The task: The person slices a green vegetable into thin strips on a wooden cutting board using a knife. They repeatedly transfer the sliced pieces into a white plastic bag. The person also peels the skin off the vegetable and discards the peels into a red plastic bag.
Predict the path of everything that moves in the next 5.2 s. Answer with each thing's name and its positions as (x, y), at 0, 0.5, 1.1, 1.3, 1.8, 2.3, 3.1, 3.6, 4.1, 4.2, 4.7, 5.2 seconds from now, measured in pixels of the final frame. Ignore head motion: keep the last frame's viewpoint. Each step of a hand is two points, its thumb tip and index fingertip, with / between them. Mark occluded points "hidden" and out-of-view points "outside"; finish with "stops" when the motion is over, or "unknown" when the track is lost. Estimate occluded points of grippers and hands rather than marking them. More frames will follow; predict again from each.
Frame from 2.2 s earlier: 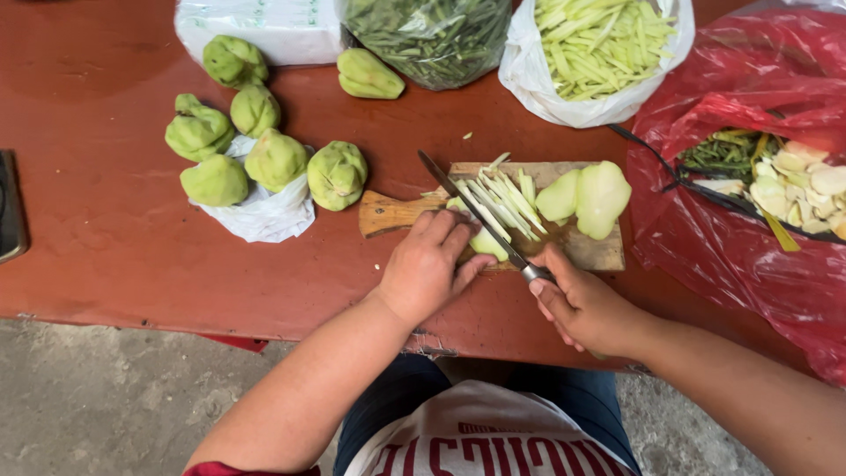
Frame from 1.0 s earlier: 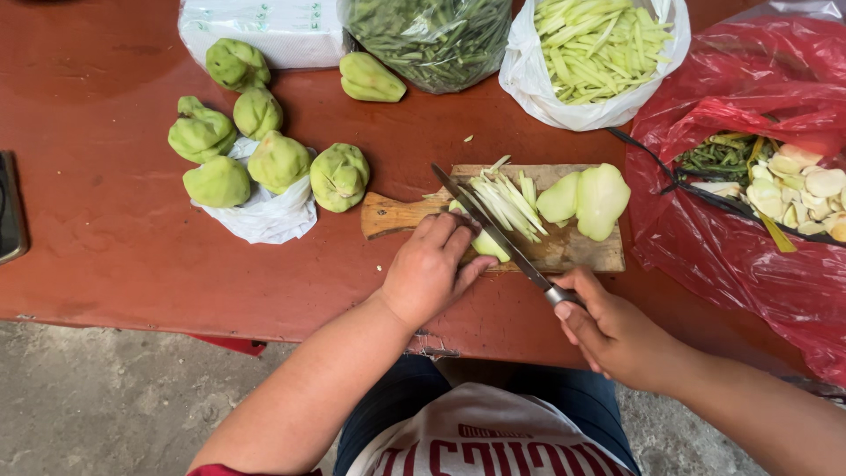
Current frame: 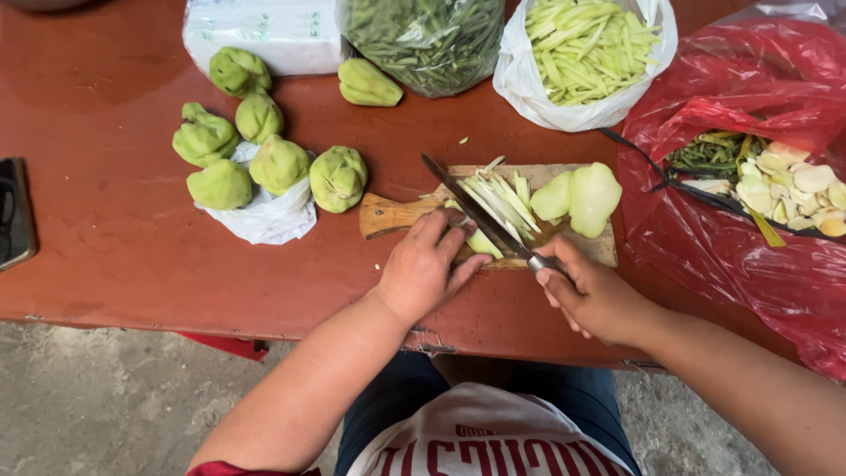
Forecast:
kitchen knife with wooden handle: (516, 246) (524, 268) (502, 249) (514, 259) (511, 244) (518, 258) (519, 252) (520, 256) (526, 244) (521, 249) (519, 252) (527, 250)
right hand: (542, 279)/(538, 268) (557, 306)/(546, 289) (527, 283)/(525, 275) (542, 293)/(536, 281) (535, 277)/(533, 266) (552, 296)/(542, 276) (548, 285)/(540, 277) (548, 283)/(538, 280) (553, 275)/(545, 264) (551, 282)/(542, 272) (546, 281)/(538, 273) (554, 282)/(546, 272)

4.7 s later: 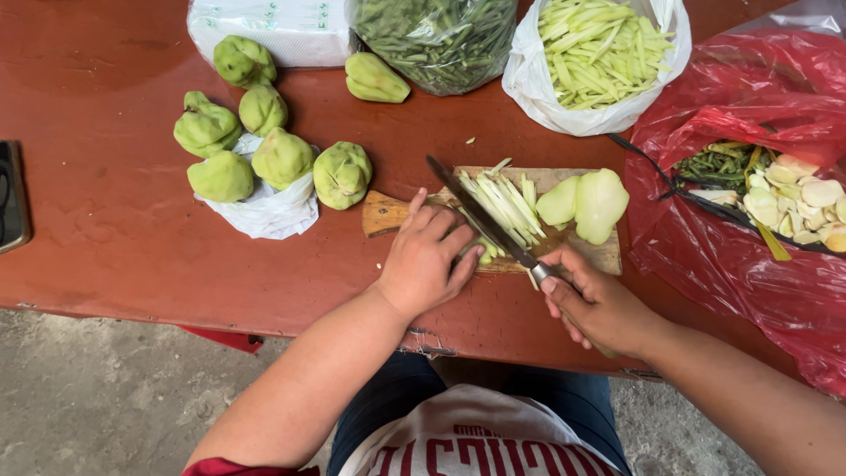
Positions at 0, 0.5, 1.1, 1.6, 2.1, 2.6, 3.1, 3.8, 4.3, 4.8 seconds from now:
right hand: (547, 284)/(539, 276) (554, 286)/(547, 275) (556, 302)/(548, 285) (538, 279)/(538, 267) (548, 292)/(542, 274) (536, 269)/(532, 251) (548, 286)/(540, 275) (546, 292)/(538, 279) (546, 298)/(536, 281) (530, 272)/(527, 248)

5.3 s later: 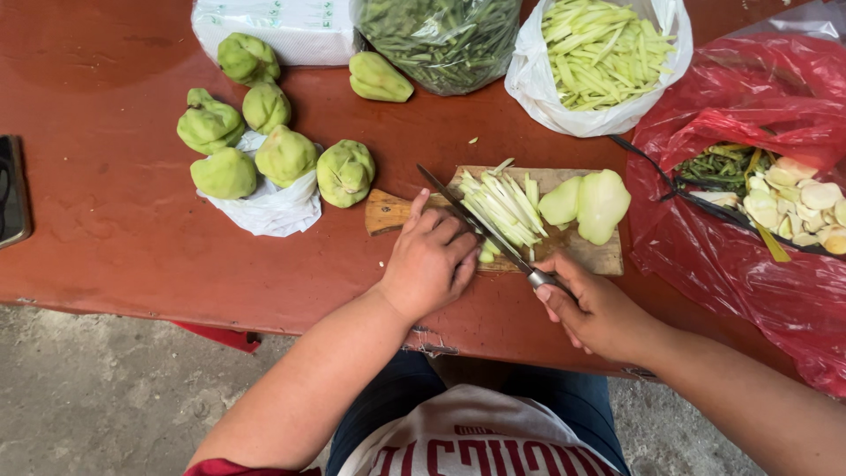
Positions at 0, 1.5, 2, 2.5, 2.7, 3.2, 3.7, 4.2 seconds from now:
left hand: (471, 254)/(473, 244) (448, 258)/(455, 227) (445, 243)/(455, 222) (447, 242)/(451, 230) (455, 245)/(467, 226) (460, 243)/(456, 231) (464, 243)/(458, 231) (472, 241)/(464, 233)
right hand: (542, 293)/(534, 278) (544, 282)/(535, 272) (542, 284)/(533, 278) (549, 278)/(539, 279) (551, 278)/(539, 278) (541, 289)/(531, 281) (542, 298)/(534, 279) (544, 305)/(534, 282)

